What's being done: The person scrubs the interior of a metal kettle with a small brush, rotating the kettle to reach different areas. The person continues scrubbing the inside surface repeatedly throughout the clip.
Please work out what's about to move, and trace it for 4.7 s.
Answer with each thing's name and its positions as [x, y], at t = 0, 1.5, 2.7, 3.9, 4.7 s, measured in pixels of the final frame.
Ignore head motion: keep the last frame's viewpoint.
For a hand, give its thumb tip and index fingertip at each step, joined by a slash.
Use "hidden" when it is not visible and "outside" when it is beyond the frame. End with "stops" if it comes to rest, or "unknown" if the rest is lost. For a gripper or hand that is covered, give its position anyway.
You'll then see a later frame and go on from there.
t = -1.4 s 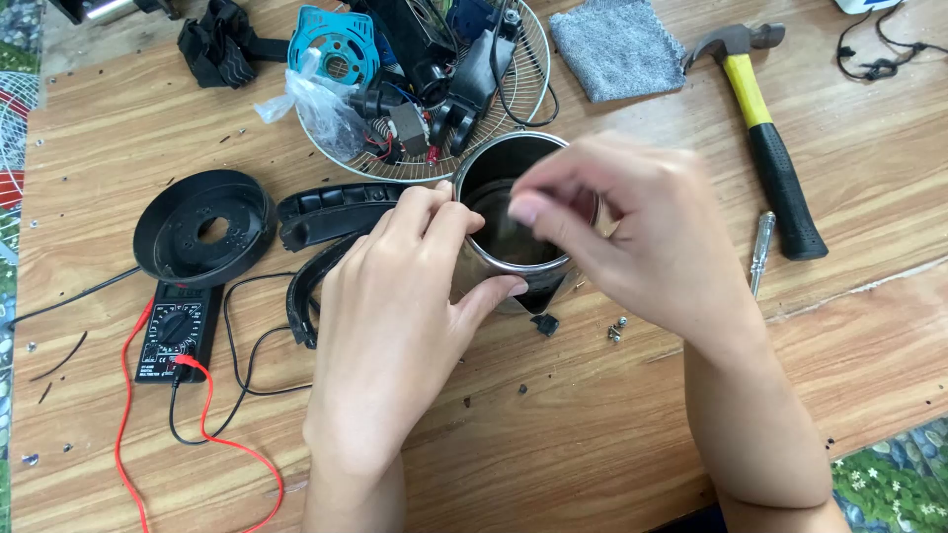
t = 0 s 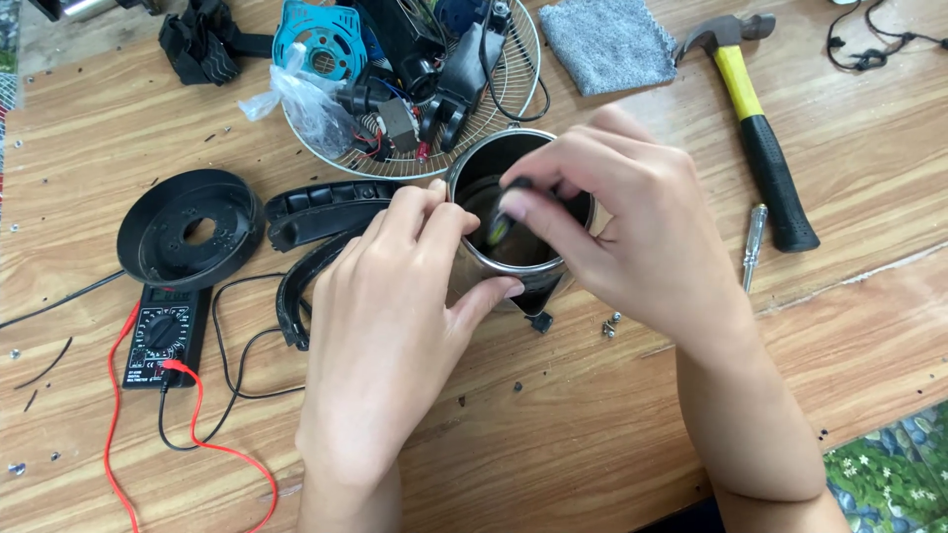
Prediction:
small black brush with yellow label: [504, 221] [508, 228] [526, 212] [530, 163] [519, 197]
right hand: [499, 199]/[508, 185] [513, 207]/[516, 209] [540, 177]/[542, 181] [541, 148]/[551, 141] [543, 148]/[558, 146]

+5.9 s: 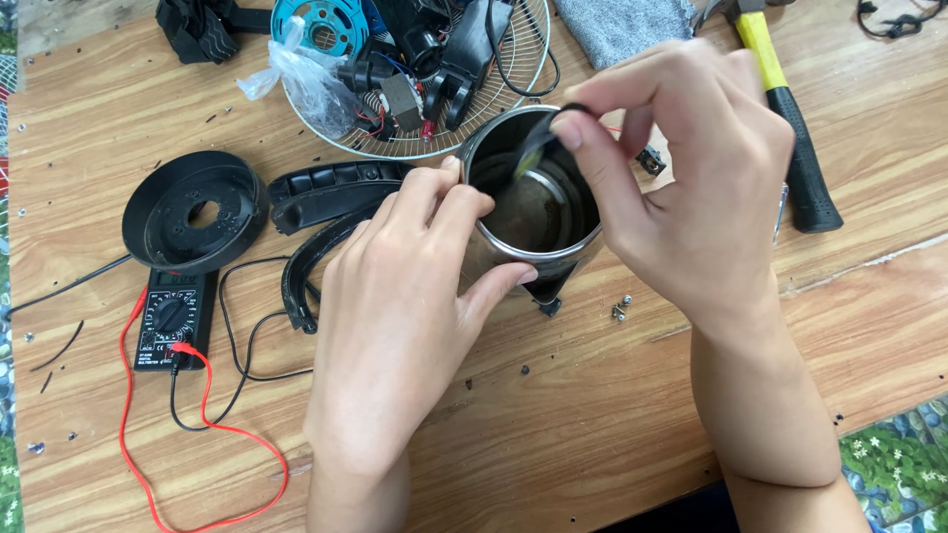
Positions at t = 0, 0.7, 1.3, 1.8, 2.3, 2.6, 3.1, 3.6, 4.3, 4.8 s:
stainless steel kettle body: [529, 200] [532, 195] [532, 194] [532, 194] [538, 192] [532, 194] [534, 192] [513, 181] [505, 177] [510, 170]
small black brush with yellow label: [529, 157] [530, 152] [544, 171] [541, 207] [604, 165] [555, 218] [569, 216] [540, 211] [542, 193] [538, 190]
left hand: [525, 279]/[480, 218] [529, 272]/[477, 201] [529, 272]/[480, 201] [526, 272]/[477, 201] [527, 271]/[479, 203] [524, 275]/[476, 216] [520, 269]/[471, 184] [500, 275]/[443, 181] [526, 278]/[429, 169] [541, 218]/[532, 184]
right hand: [566, 100]/[590, 116] [577, 94]/[600, 109] [568, 113]/[585, 124] [552, 170]/[578, 160] [615, 98]/[647, 118] [559, 185]/[575, 179] [577, 200]/[592, 190] [539, 208]/[555, 194] [552, 149]/[570, 152] [565, 160]/[574, 152]

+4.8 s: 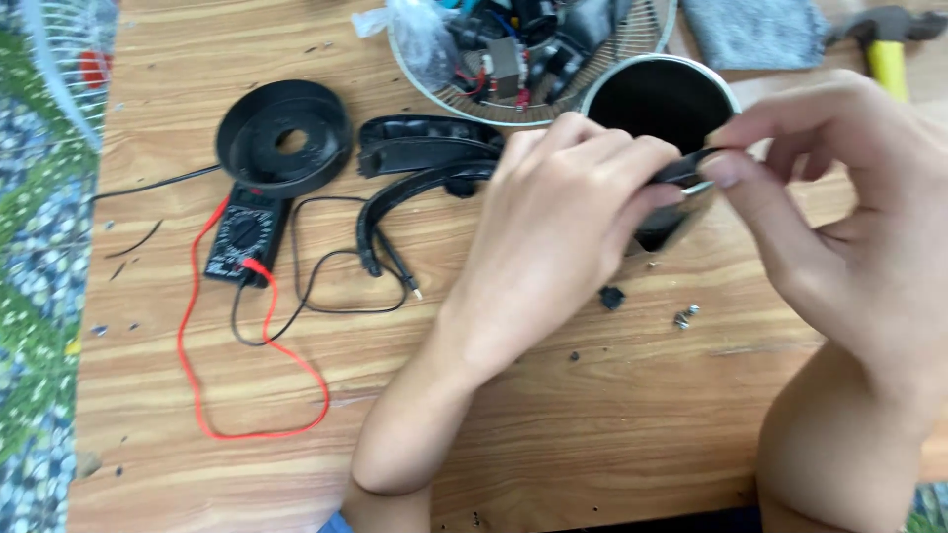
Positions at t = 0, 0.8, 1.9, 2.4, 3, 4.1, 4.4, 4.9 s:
stainless steel kettle body: [655, 145] [645, 173] [651, 183] [654, 191] [657, 195] [662, 186] [658, 186] [663, 195]
small black brush with yellow label: [677, 172] [706, 125] [681, 154] [688, 148] [704, 150] [685, 151] [681, 164] [664, 203]
left hand: [676, 199]/[673, 164] [662, 209]/[619, 98] [670, 239]/[617, 115] [672, 263]/[630, 117] [677, 274]/[642, 103] [680, 267]/[645, 94] [673, 266]/[634, 96] [673, 272]/[648, 102]
right hand: [714, 146]/[727, 138] [671, 120]/[711, 123] [644, 149]/[692, 142] [652, 144]/[699, 139] [664, 141]/[709, 140] [685, 154]/[700, 147] [656, 173]/[680, 155] [651, 189]/[662, 167]

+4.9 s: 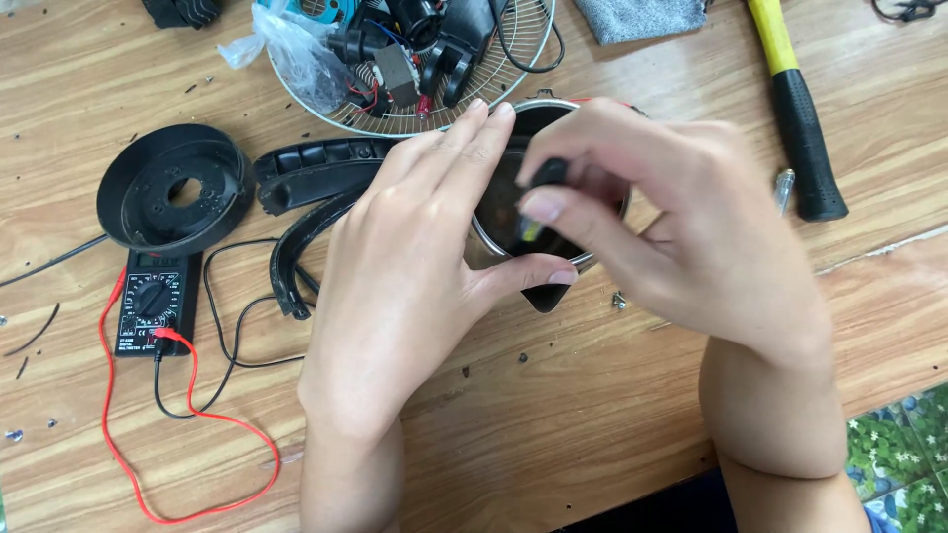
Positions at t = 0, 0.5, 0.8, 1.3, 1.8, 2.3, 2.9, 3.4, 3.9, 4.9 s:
small black brush with yellow label: [536, 215] [522, 177] [595, 138] [592, 144] [590, 141] [587, 138] [597, 198] [591, 141] [563, 182] [565, 191]
left hand: [572, 277]/[506, 107] [570, 269]/[493, 107] [578, 263]/[486, 104] [582, 273]/[499, 111] [570, 265]/[485, 105] [571, 265]/[490, 109] [571, 275]/[497, 111] stops
right hand: [520, 203]/[527, 177] [528, 149]/[520, 145] [574, 111]/[577, 121] [562, 128]/[584, 140] [557, 131]/[580, 131] [556, 139]/[582, 125] [573, 186]/[597, 165] [567, 146]/[584, 128] [551, 186]/[569, 174] [561, 166]/[573, 134]

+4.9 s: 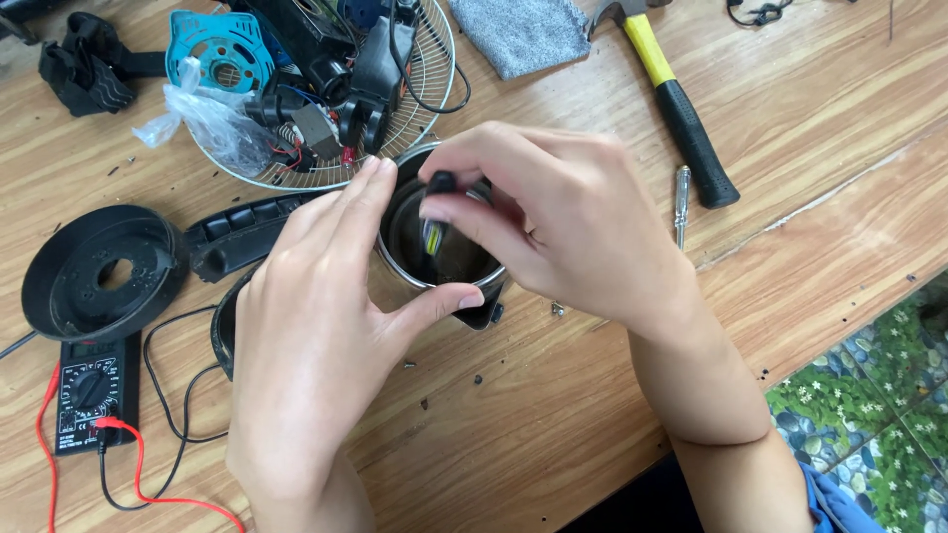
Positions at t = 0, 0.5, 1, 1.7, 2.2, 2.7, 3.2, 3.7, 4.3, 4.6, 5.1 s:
small black brush with yellow label: [434, 225] [435, 223] [457, 175] [418, 209] [413, 190] [412, 184] hidden hidden [430, 245] [431, 215] [433, 166]
left hand: [481, 299]/[384, 162] [481, 299]/[384, 161] [481, 302]/[387, 163] [476, 303]/[389, 164] [474, 304]/[376, 166] [471, 303]/[372, 169] [471, 297]/[366, 173] [478, 301]/[381, 170] stops
right hand: [424, 205]/[431, 176] [423, 202]/[437, 177] [468, 125]/[467, 110] [386, 220]/[383, 197] [383, 189]/[396, 178] [391, 188]/[382, 183] [388, 184]/[396, 167] [384, 200]/[385, 177] [386, 266]/[402, 256] [414, 153]/[421, 143] [406, 172]/[415, 149]

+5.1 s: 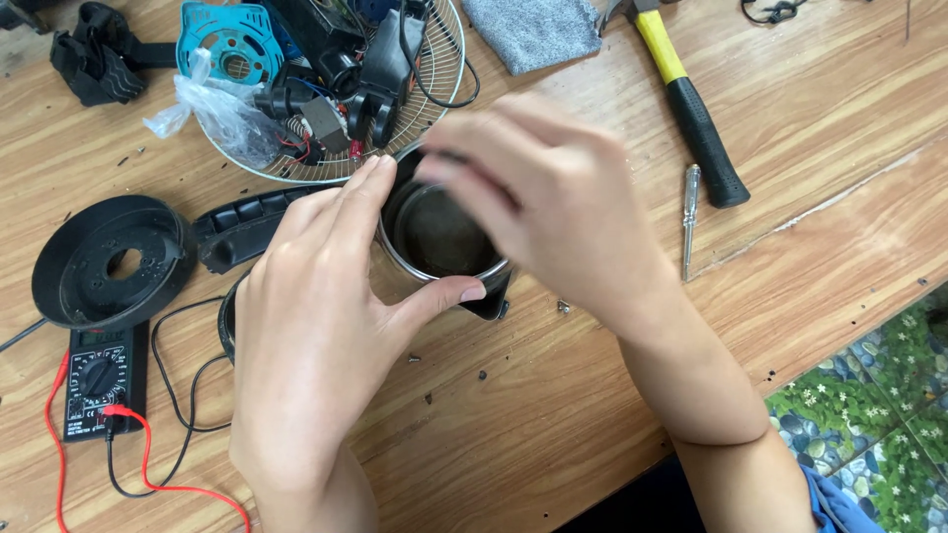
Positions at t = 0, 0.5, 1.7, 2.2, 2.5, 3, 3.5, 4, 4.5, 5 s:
small black brush with yellow label: [444, 158] [412, 207] [452, 194] [461, 196] [473, 184] [476, 179] [481, 166] [468, 178] [472, 178] [470, 195]
right hand: [418, 164]/[428, 141] [411, 210]/[391, 194] [450, 198]/[445, 199] [462, 212]/[469, 213] [460, 188]/[469, 179] [459, 179]/[463, 180] [481, 168]/[464, 145] [452, 181]/[445, 156] [448, 176]/[447, 157] [455, 182]/[446, 182]

